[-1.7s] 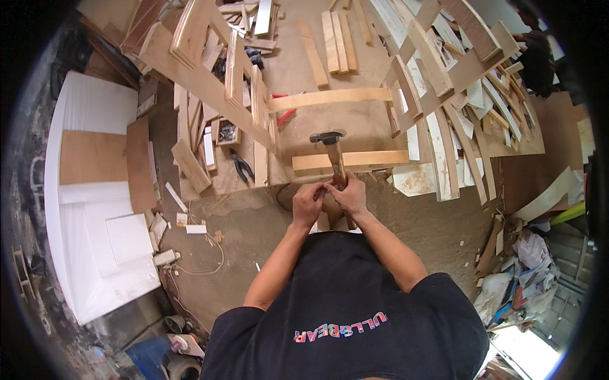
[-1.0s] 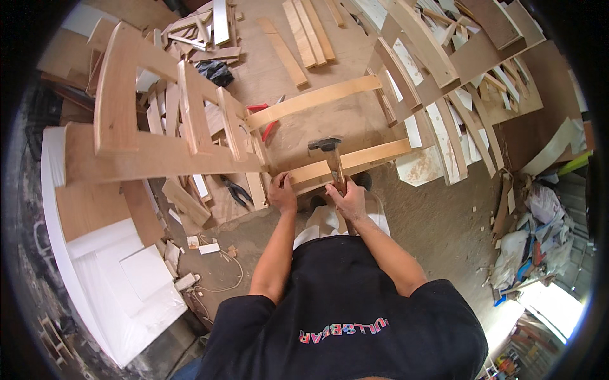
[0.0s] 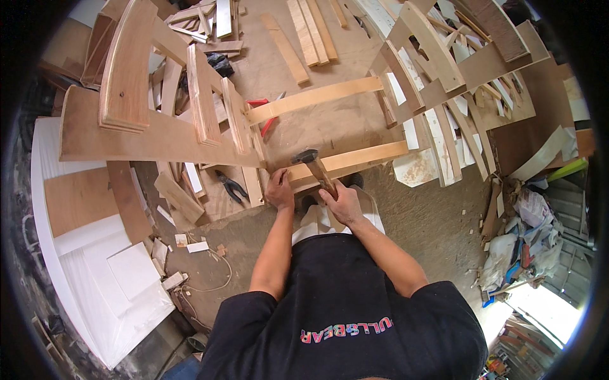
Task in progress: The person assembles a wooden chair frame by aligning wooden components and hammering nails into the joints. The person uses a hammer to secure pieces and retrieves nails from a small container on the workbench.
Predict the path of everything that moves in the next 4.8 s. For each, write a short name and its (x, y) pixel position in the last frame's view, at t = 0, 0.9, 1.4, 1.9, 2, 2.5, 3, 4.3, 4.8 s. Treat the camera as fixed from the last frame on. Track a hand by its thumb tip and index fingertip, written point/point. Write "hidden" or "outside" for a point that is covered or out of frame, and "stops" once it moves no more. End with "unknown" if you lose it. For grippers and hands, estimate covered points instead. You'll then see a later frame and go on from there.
wooden-handled hammer: (319, 172) (307, 179) (304, 182) (310, 177) (309, 178) (300, 176) (302, 176) (322, 153) (304, 165)
left hand: (286, 171)/(285, 170) (286, 172)/(284, 168) (285, 173)/(282, 169) (290, 175)/(283, 168) (289, 177)/(282, 171) (292, 175)/(287, 171) (293, 175)/(287, 171) (315, 186)/(312, 183) (300, 187)/(298, 183)
right hand: (321, 191)/(327, 186) (317, 197)/(321, 187) (315, 199)/(318, 189) (318, 196)/(322, 187) (318, 196)/(322, 187) (314, 195)/(317, 186) (313, 194)/(317, 187) (321, 177)/(329, 170) (305, 190)/(310, 182)

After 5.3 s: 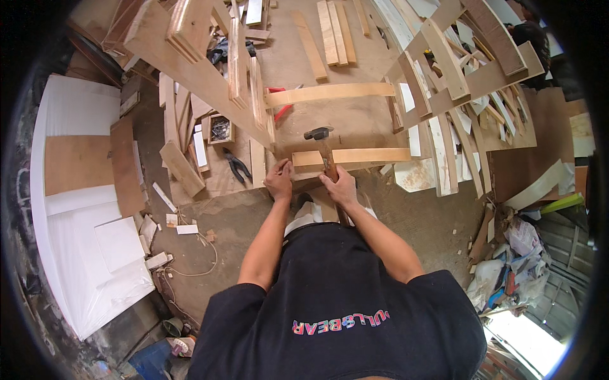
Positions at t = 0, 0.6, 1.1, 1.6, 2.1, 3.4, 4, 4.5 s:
wooden-handled hammer: (326, 155) (332, 156) (317, 174) (319, 169) (315, 171) (307, 170) (308, 170) (357, 156)
left hand: (289, 163)/(287, 160) (293, 163)/(292, 158) (296, 163)/(286, 154) (295, 162)/(287, 156) (295, 162)/(287, 157) (295, 166)/(290, 161) (294, 165)/(290, 160) (324, 157)/(320, 151)
right hand: (321, 175)/(328, 171) (327, 176)/(335, 174) (323, 187)/(326, 181) (325, 185)/(327, 178) (322, 187)/(326, 179) (319, 189)/(323, 181) (318, 189)/(323, 181) (357, 172)/(363, 172)

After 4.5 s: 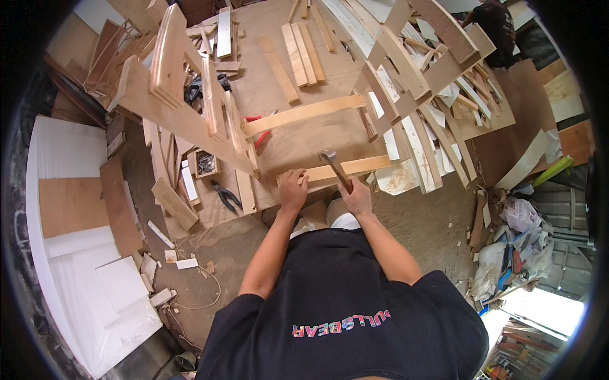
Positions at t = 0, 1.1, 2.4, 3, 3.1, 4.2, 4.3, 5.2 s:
wooden-handled hammer: (338, 170) (379, 166) (403, 161) (392, 165) (391, 164) (388, 167) (389, 168) (384, 168)
left hand: (306, 176)/(302, 171) (348, 165)/(347, 161) (366, 160)/(365, 157) (365, 159)/(366, 158) (365, 159)/(365, 158) (362, 162)/(360, 154) (363, 164)/(360, 152) (356, 168)/(352, 159)
right hand: (340, 185)/(346, 184) (378, 181)/(378, 175) (394, 179)/(395, 180) (386, 181)/(390, 181) (386, 181)/(390, 182) (384, 184)/(389, 183) (386, 183)/(390, 183) (382, 186)/(386, 184)

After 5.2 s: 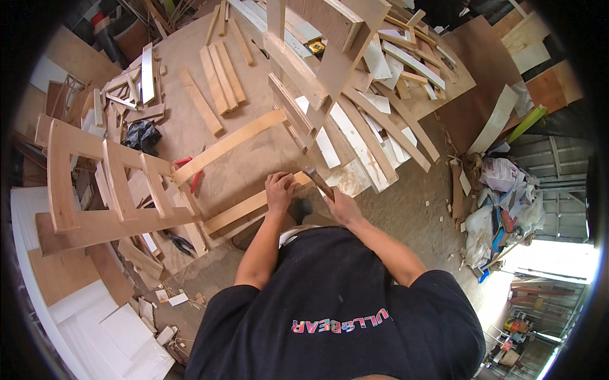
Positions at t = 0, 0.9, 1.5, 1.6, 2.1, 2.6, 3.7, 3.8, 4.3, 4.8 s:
wooden-handled hammer: (320, 182) (287, 190) (265, 185) (266, 190) (272, 194) stops
left hand: (298, 184)/(292, 176) (274, 199)/(262, 182) (269, 220)/(260, 206) (276, 220)/(267, 207) (350, 198)/(348, 190) (411, 175)/(410, 171) (454, 100)/(450, 100) (455, 95)/(451, 95) (442, 78)/(437, 78) (404, 41)/(399, 40)
right hand: (328, 198)/(334, 193) (298, 203)/(300, 184) (277, 208)/(279, 188) (286, 209)/(290, 192) (357, 194)/(353, 186) (432, 176)/(430, 167) (459, 108)/(455, 107) (459, 103)/(455, 102) (445, 77)/(440, 76) (416, 45)/(411, 43)

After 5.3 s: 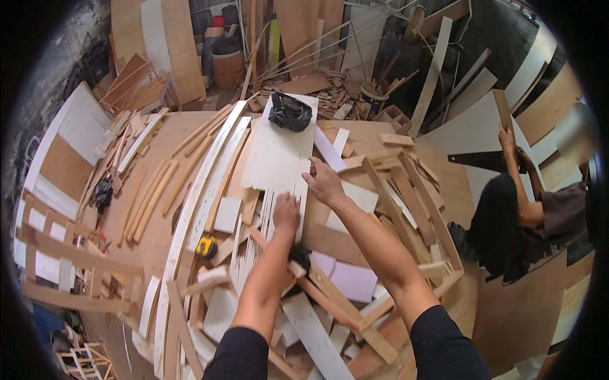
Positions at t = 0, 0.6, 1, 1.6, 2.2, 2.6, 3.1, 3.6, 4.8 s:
black plastic bag: (290, 112) (300, 113) (320, 157) (381, 339) outside outside outside (139, 347) (152, 343)
left hand: (296, 202)/(292, 198) (296, 214)/(295, 203) (299, 208)/(295, 199) (355, 325)/(356, 312) outside outside outside (129, 348)/(128, 342) (143, 343)/(146, 332)
right hand: (304, 175)/(311, 159) (304, 135)/(302, 133) (329, 164)/(326, 157) (396, 352)/(395, 354) outside outside outside (162, 348)/(169, 347) (166, 349)/(169, 347)

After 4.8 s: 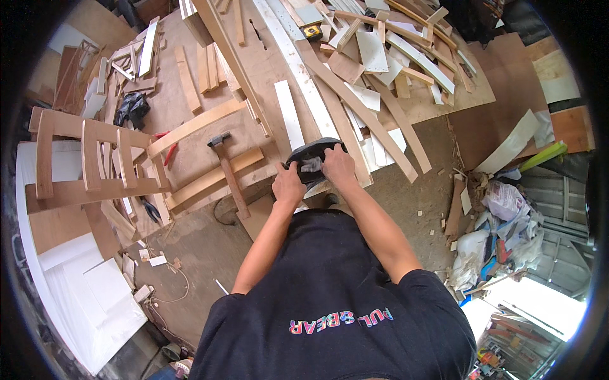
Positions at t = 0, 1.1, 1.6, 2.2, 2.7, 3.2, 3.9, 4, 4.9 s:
wooden-handled hammer: (227, 171) (227, 171) (227, 171) (227, 171) (227, 171) (227, 171) (227, 171) (227, 171) (232, 153)
black plastic bag: (313, 161) (310, 164) (310, 167) (309, 167) (310, 168) (320, 126) (340, 108) stops
left hand: (299, 182)/(294, 163) (299, 167)/(291, 156) (298, 178)/(278, 167) (295, 179)/(274, 167) (296, 185)/(287, 179) (301, 132)/(303, 120) (314, 171)/(307, 160) (305, 180)/(298, 170) (205, 197)/(205, 193)
right hand: (328, 159)/(327, 156) (321, 166)/(322, 161) (326, 152)/(325, 151) (327, 155)/(323, 151) (333, 151)/(332, 146) (335, 116)/(331, 115) (332, 153)/(329, 150) (313, 170)/(310, 169) (233, 171)/(242, 156)

